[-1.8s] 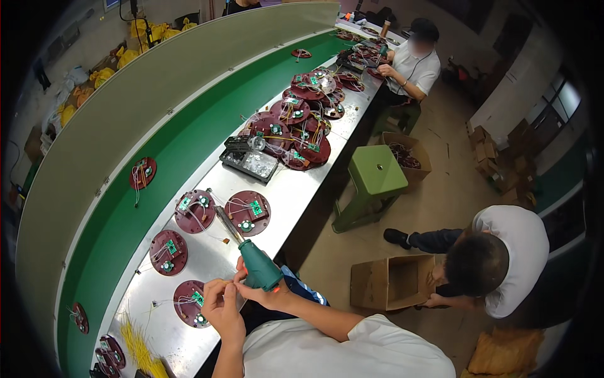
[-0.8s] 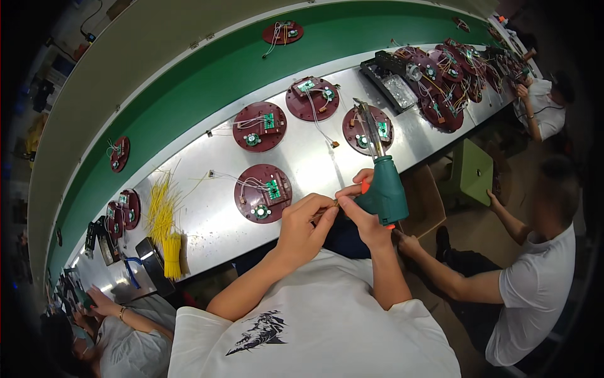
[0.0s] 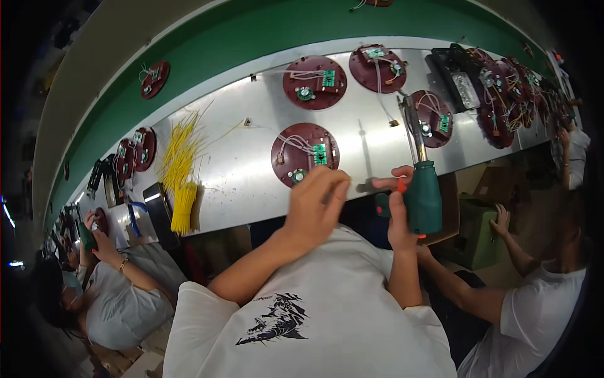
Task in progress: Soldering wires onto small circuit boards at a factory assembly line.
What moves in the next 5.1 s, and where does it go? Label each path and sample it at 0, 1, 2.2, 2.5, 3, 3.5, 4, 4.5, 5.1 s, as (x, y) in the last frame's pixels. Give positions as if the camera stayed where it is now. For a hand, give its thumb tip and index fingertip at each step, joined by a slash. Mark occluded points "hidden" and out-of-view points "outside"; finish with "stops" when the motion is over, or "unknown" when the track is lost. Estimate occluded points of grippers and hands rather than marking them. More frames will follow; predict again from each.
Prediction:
green soldering gun: (423, 194) (390, 211) (397, 206) (398, 209) (394, 211) (392, 210) (391, 209) (397, 208) (415, 200)
thin yellow wires: (349, 180) (279, 166) (278, 167) (276, 167) (285, 163) (287, 162) (285, 165) (290, 160) (298, 155)
left hand: (345, 186)/(346, 182) (300, 165)/(299, 160) (297, 164)/(297, 158) (291, 172)/(292, 163) (303, 168)/(303, 160) stops
right hand: (388, 192)/(390, 178) (369, 229)/(374, 205) (378, 221)/(379, 201) (377, 225)/(382, 205) (376, 229)/(379, 204) (374, 227)/(377, 201) (372, 227)/(377, 212) (376, 225)/(380, 206) (394, 214)/(396, 189)

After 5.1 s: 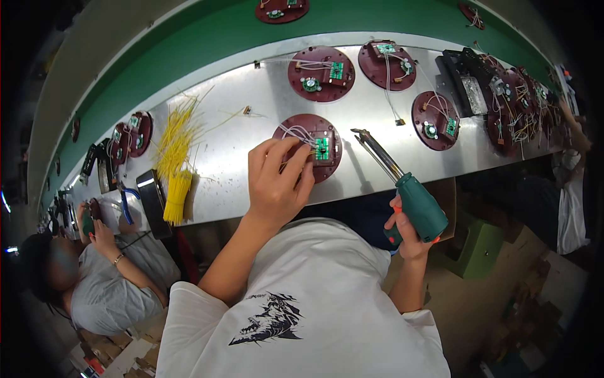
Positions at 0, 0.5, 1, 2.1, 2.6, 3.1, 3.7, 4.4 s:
green soldering gun: (419, 204) (439, 203) (447, 206) (461, 184) (455, 166) (462, 198) (457, 193) (452, 196)
maroon disc with circuit board: (308, 148) (250, 39) (213, 19) stops
maroon disc with circuit board: (281, 9) (281, 9) (311, 10) (303, 132) stops
thin yellow wires: (310, 150) (239, 56) (193, 4) stops
thin yellow wires: hidden hidden hidden hidden hidden hidden (189, 133) (182, 120)
left hand: (308, 168)/(308, 147) (245, 67)/(231, 32) (315, 19)/outside unknown
right hand: (397, 216)/(401, 191) (421, 210)/(424, 192) (433, 212)/(436, 197) (442, 213)/(439, 198) (443, 211)/(438, 195) (449, 205)/(440, 191) (444, 199)/(436, 186) (436, 205)/(429, 188)

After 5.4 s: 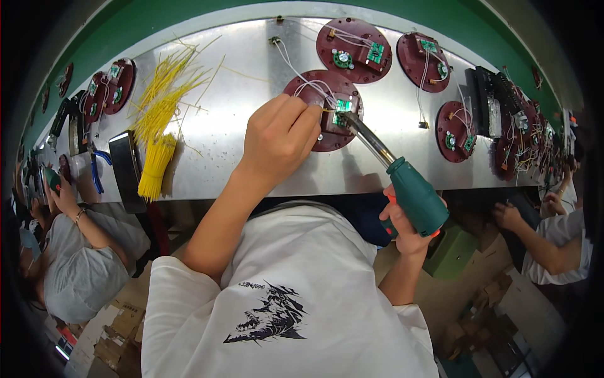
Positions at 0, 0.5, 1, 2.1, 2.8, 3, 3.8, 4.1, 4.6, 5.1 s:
green soldering gun: (413, 192) (427, 195) (430, 195) (413, 194) (428, 196) (427, 197) (439, 204) (445, 204) (450, 197) (449, 199)
maroon disc with circuit board: (322, 111) (322, 111) (322, 111) (322, 111) (322, 111) (322, 111) (352, 114) outside outside outside
maroon disc with circuit board: (354, 50) (354, 50) (354, 50) (354, 50) (354, 50) (354, 50) (354, 50) (354, 50) (323, 96) (304, 100)
thin yellow wires: (327, 110) (317, 115) (322, 115) (339, 116) (329, 118) (333, 119) (386, 110) (333, 15) outside outside
left hand: (312, 121)/(316, 112) (314, 124)/(319, 114) (313, 124)/(319, 112) (316, 122)/(321, 113) (315, 121)/(321, 112) (313, 125)/(321, 113) (328, 123)/(340, 81) (307, 7)/outside (330, 115)/(339, 83) (186, 91)/(184, 87)
right hand: (387, 205)/(393, 185) (402, 209)/(401, 186) (407, 207)/(405, 187) (389, 207)/(394, 185) (400, 210)/(402, 188) (402, 210)/(402, 188) (420, 211)/(418, 193) (428, 211)/(426, 193) (435, 204)/(434, 185) (434, 206)/(430, 187)

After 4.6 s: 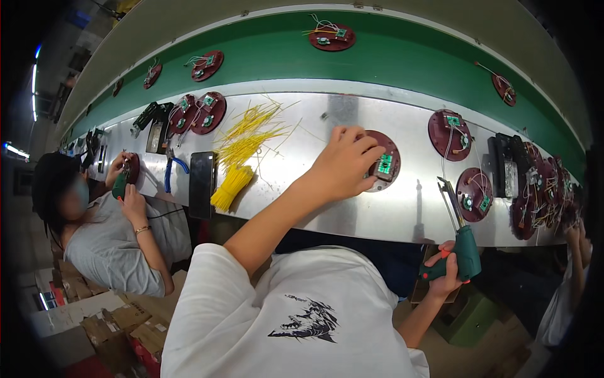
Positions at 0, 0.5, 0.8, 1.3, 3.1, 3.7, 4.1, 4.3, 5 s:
green soldering gun: (465, 250) (464, 251) (463, 253) (451, 249) (436, 231) (425, 230) (428, 228) (435, 230) (434, 230)
maroon disc with circuit board: (370, 161) (357, 161) stops
thin yellow wires: hidden (266, 127) (266, 126) (342, 154) (357, 166) stops
left hand: (374, 176)/(383, 152) (266, 136)/(264, 133) (263, 130)/(264, 127) (321, 153)/(326, 149) (345, 174)/(347, 171) stops
right hand: (452, 256)/(453, 240) (450, 257)/(449, 242) (448, 259)/(448, 243) (429, 257)/(432, 238) (412, 243)/(415, 222) (405, 241)/(412, 219) (406, 241)/(412, 219) (411, 241)/(418, 217) (412, 240)/(419, 217)

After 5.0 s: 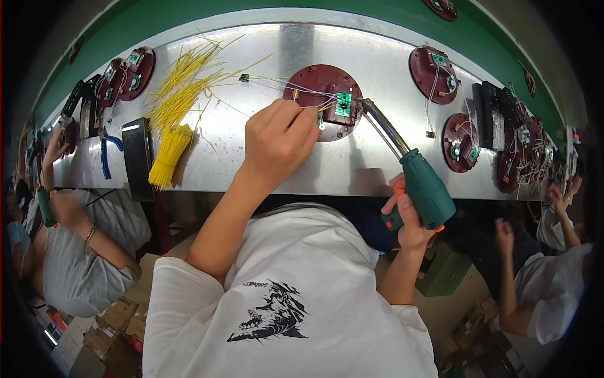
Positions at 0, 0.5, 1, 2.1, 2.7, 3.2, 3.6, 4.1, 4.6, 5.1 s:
green soldering gun: (425, 185) (423, 185) (423, 186) (409, 186) (412, 181) (420, 184) (430, 188) (433, 190) (436, 193) (445, 196)
thin yellow wires: (324, 109) (326, 109) (288, 126) (333, 104) (332, 102) (333, 103) (335, 103) (338, 103) (331, 106) outside
left hand: (311, 118)/(313, 114) (311, 120)/(316, 114) (256, 105)/(255, 94) (323, 114)/(324, 113) (320, 114)/(323, 110) (319, 117)/(327, 106) (318, 120)/(328, 107) (317, 119)/(330, 107) (313, 111)/(317, 99) (285, 147)/(291, 140)
right hand: (400, 197)/(405, 168) (400, 196)/(407, 168) (399, 197)/(407, 169) (385, 199)/(394, 173) (388, 195)/(391, 174) (395, 197)/(398, 171) (406, 199)/(412, 170) (410, 199)/(415, 173) (414, 201)/(418, 178) (424, 202)/(427, 182)

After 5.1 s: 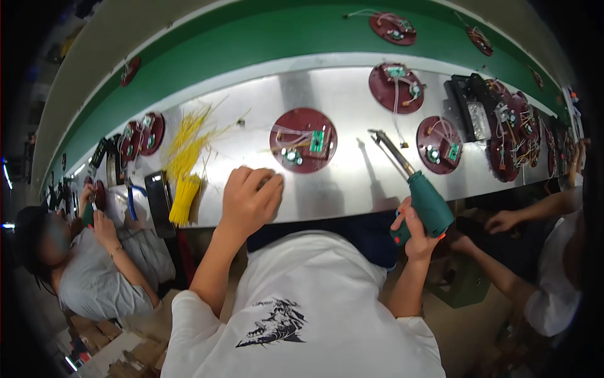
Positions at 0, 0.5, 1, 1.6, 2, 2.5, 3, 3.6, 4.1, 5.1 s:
green soldering gun: (428, 200) (452, 208) (464, 222) (471, 237) (475, 202) (467, 206) (460, 211) (461, 211) (459, 214) (423, 198)
maroon disc with circuit board: (303, 140) (303, 140) (307, 27) (316, 13) stops
maroon disc with circuit board: (393, 28) (393, 28) (393, 28) (439, 72) (329, 138) stops
thin yellow wires: hidden hidden hidden hidden hidden (242, 154) (244, 150) (235, 160) (280, 185) (330, 142)
left hand: (274, 184)/(277, 178) (300, 163)/(303, 130) (330, 28)/(322, 12) (437, 79)/(432, 54) (333, 155)/(330, 121) (237, 163)/(233, 156) (235, 157)/(234, 154) (223, 167)/(223, 162) (281, 208)/(274, 191) (319, 157)/(322, 147)
right hand: (407, 211)/(408, 191) (433, 212)/(429, 202) (452, 224)/(444, 215) (463, 236)/(453, 228) (464, 204)/(452, 195) (455, 209)/(441, 201) (447, 215)/(437, 206) (446, 216)/(436, 205) (444, 218)/(435, 207) (405, 210)/(406, 190)

